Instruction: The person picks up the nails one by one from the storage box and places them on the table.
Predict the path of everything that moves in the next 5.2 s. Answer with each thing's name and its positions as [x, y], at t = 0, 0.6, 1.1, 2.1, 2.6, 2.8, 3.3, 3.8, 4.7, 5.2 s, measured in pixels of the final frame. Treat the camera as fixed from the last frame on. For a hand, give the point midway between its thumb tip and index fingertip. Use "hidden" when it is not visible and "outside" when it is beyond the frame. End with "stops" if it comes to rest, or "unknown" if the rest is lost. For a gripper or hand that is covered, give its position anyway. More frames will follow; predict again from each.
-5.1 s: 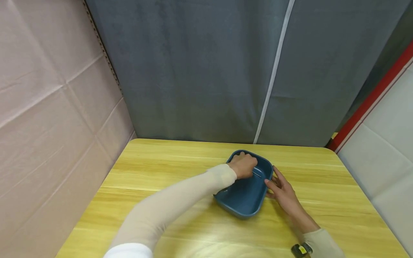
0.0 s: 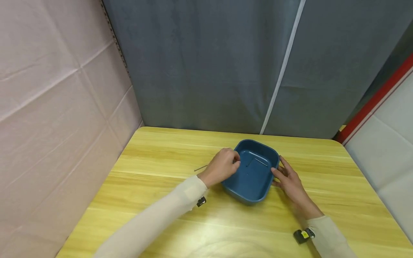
thin metal nail: [250, 163] hidden hidden hidden [254, 165] [254, 167] [253, 169] [255, 170] [253, 168] [239, 168]
left hand: [241, 162] [250, 165] [248, 165] [250, 167] [249, 169] [247, 169] [246, 169] [248, 171] [245, 172] [232, 172]

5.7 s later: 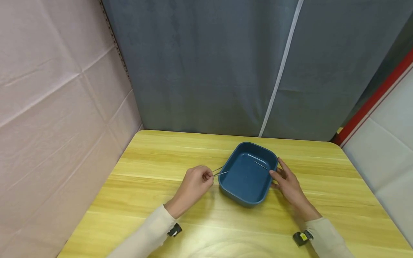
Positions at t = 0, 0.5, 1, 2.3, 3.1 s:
thin metal nail: [220, 173] [205, 183] [203, 187] [205, 186] hidden
left hand: [212, 179] [197, 188] [195, 192] [200, 190] [223, 180]

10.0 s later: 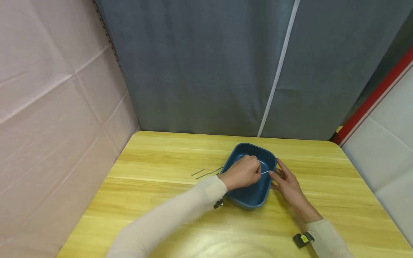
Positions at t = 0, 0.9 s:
thin metal nail: [265, 173] [250, 177]
left hand: [258, 177] [247, 182]

